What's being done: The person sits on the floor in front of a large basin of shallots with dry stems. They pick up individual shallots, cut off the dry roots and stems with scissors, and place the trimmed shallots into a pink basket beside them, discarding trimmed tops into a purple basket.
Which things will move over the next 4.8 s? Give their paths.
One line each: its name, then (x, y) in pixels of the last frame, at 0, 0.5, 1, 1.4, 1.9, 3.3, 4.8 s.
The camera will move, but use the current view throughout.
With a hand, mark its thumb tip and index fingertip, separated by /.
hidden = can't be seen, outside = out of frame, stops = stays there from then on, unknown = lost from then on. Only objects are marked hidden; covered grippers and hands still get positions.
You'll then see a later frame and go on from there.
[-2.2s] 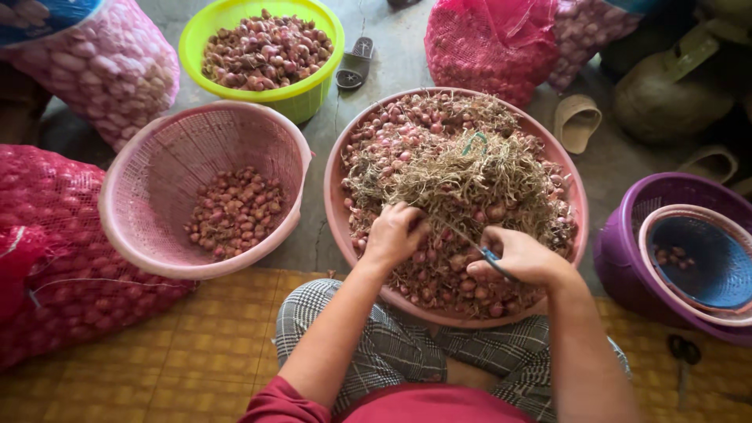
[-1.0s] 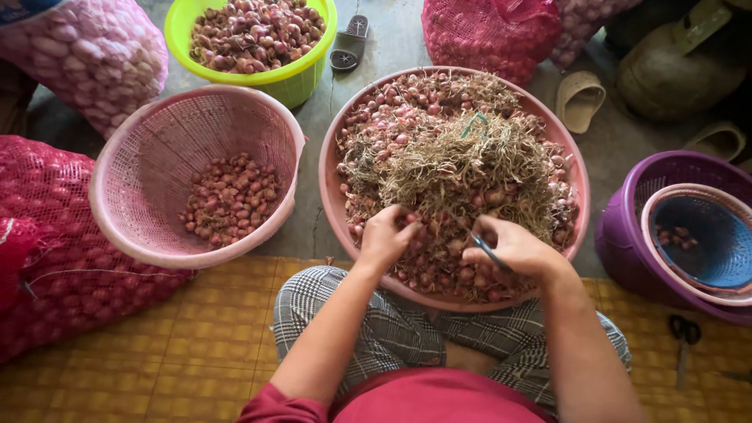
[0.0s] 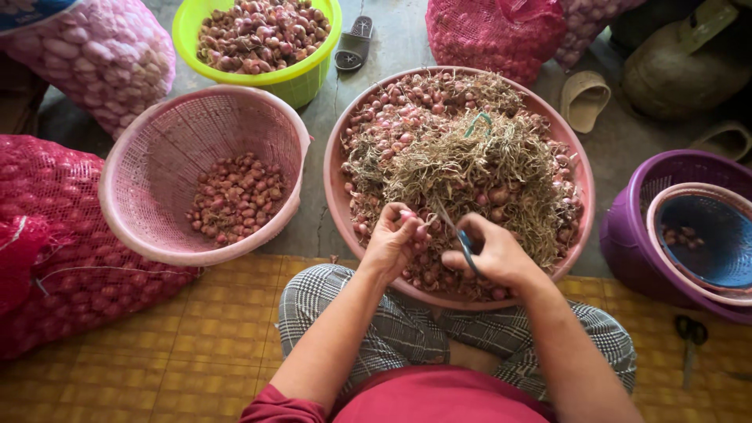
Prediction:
blue-handled scissors: (461, 237) (453, 254) (488, 238) (511, 226) (540, 205) (590, 184) (537, 217)
tied bundle of shallots with dry stems: (472, 165) (472, 165) (472, 165) (493, 154) (519, 145) (520, 149) (501, 151)
left hand: (412, 218)/(406, 212) (413, 219)/(406, 214) (326, 174)/(286, 148) (444, 151)/(447, 145) (481, 162)/(484, 121) (518, 178)/(506, 161) (489, 189)/(473, 174)
right hand: (444, 259)/(455, 238) (435, 276)/(453, 258) (467, 247)/(478, 240) (491, 234)/(499, 227) (512, 206)/(562, 165) (562, 193)/(592, 171) (517, 227)/(527, 227)

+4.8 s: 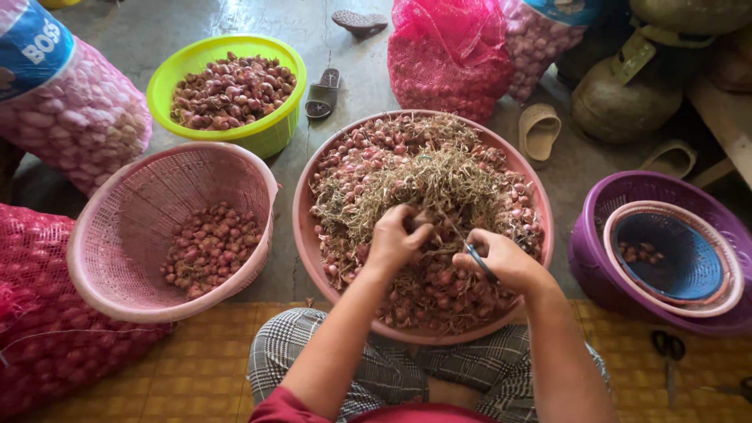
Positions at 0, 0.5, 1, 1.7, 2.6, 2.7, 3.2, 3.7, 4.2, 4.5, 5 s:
blue-handled scissors: (471, 249) (450, 232) (464, 243) (464, 266) (459, 270) (458, 274) (432, 291) (416, 299) (431, 283) (416, 291) (411, 290)
left hand: (428, 225)/(414, 212) (411, 219)/(409, 218) (419, 213)/(411, 210) (426, 239)/(413, 233) (407, 255)/(395, 239) (408, 252)/(399, 237) (393, 266)/(389, 263) (387, 281)/(380, 278) (290, 245)/(248, 221) (359, 265)/(347, 259) (361, 258)/(353, 249)
right hand: (453, 260)/(466, 259) (434, 241)/(442, 237) (448, 252)/(457, 249) (448, 280)/(459, 273) (441, 284)/(451, 266) (442, 291)/(453, 270) (417, 311)/(419, 291) (401, 323)/(415, 307) (413, 297)/(425, 288) (398, 307)/(410, 300) (393, 307)/(404, 293)

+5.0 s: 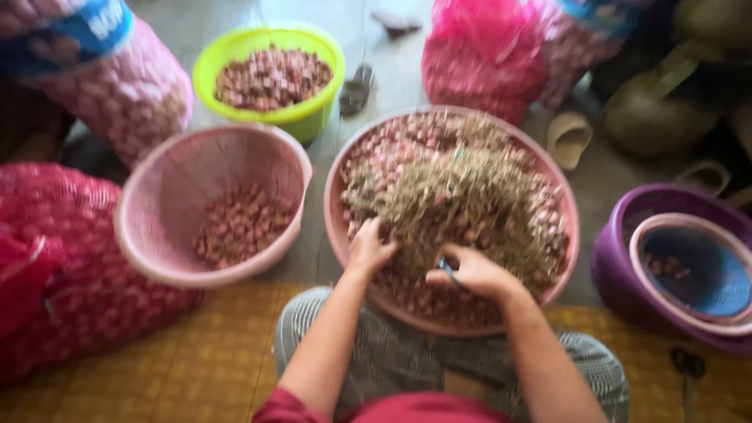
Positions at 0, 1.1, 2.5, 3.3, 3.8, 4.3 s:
blue-handled scissors: (445, 266) (426, 262) (442, 281) (444, 287) (449, 279) (464, 265)
small pink shallot: hidden (395, 258) (390, 252) (389, 242) (397, 247) hidden
left hand: (397, 234)/(390, 225) (390, 238)/(390, 240) (398, 258)/(388, 239) (401, 242)/(390, 237) (411, 251)/(394, 242) (390, 234)/(385, 235)
right hand: (428, 279)/(437, 269) (412, 278)/(423, 265) (427, 301)/(440, 284) (429, 306)/(440, 293) (434, 297)/(445, 285) (446, 276)/(456, 270)

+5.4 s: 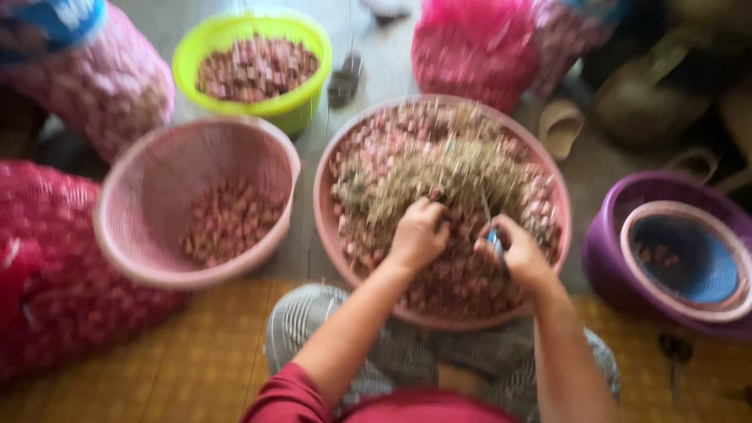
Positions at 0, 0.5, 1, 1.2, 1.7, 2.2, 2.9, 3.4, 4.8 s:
blue-handled scissors: (492, 235) (489, 247) (480, 233) (511, 218) (520, 235) (501, 259) (476, 253) (472, 245) (466, 284)
small cluster of shallots: hidden hidden hidden hidden hidden (439, 226) (428, 243) (417, 243) (424, 247)
left hand: (444, 225)/(441, 217) (449, 210)/(445, 210) (442, 209)/(442, 210) (479, 212)/(467, 213) (479, 232)/(472, 214) (446, 215)/(445, 215) (432, 228)/(427, 229) (416, 227)/(419, 225) (425, 237)/(427, 239)
right hand: (472, 246)/(480, 240) (475, 260)/(481, 244) (465, 245)/(470, 238) (495, 228)/(496, 226) (506, 248)/(509, 242) (487, 278)/(496, 268) (457, 273)/(467, 257) (451, 252)/(471, 233) (448, 307)/(463, 283)

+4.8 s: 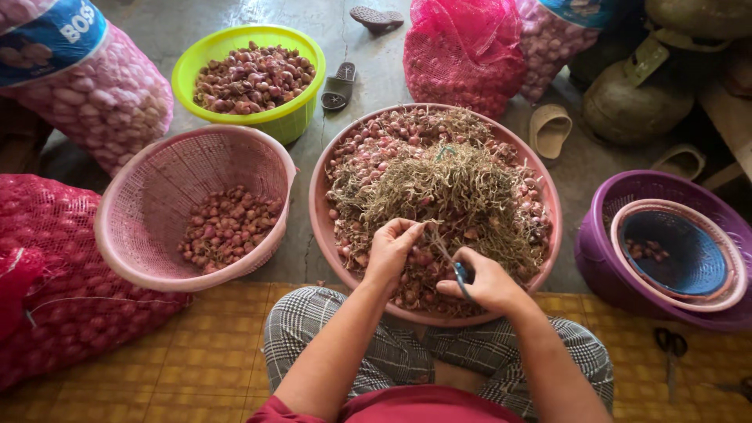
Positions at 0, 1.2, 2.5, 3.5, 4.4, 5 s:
blue-handled scissors: (457, 268) (441, 245) (445, 278) (471, 261) (448, 278) (457, 276)
small cluster of shallots: (418, 236) (389, 240) (408, 255) (418, 227) (412, 254) (406, 255)
left hand: (419, 227)/(421, 229) (393, 231)/(392, 233) (413, 262)/(402, 252) (424, 229)/(425, 218) (414, 243)/(416, 235) (423, 259)/(422, 248)
right hand: (440, 288)/(454, 268) (429, 255)/(434, 232) (433, 298)/(444, 276) (453, 278)/(467, 262) (429, 290)/(447, 281) (438, 299)/(455, 277)

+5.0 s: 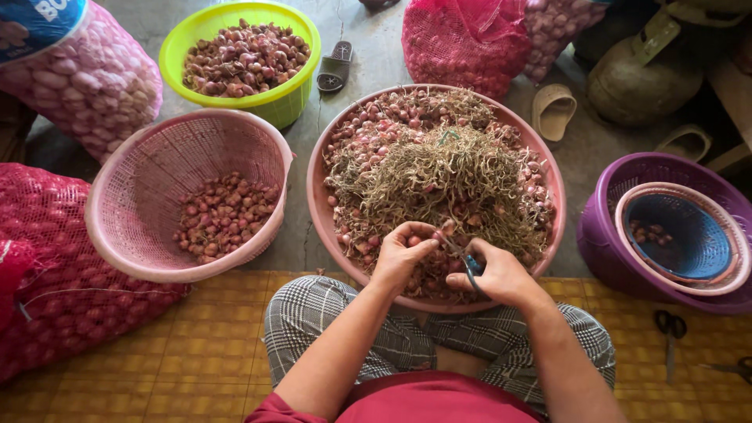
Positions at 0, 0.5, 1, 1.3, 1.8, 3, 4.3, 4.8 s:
blue-handled scissors: (469, 261) (487, 248) (502, 212) (532, 175) (534, 138) (511, 159) (449, 178) (448, 181)
tied bundle of shallots with dry stems: (447, 173) (447, 173) (469, 160) (476, 146) (470, 147) stops
left hand: (434, 244)/(433, 234) (397, 223)/(396, 217) (444, 179)/(436, 143) (446, 134)/(438, 126) (429, 137)/(428, 132) (448, 153)/(440, 142) (421, 145)/(417, 147) (405, 146)/(411, 137)
right hand: (451, 284)/(467, 262) (465, 263)/(476, 247) (476, 213)/(511, 188) (507, 185)/(514, 160) (502, 162)/(506, 140) (488, 161)/(514, 140) (432, 175)/(436, 179) (432, 182)/(440, 184)

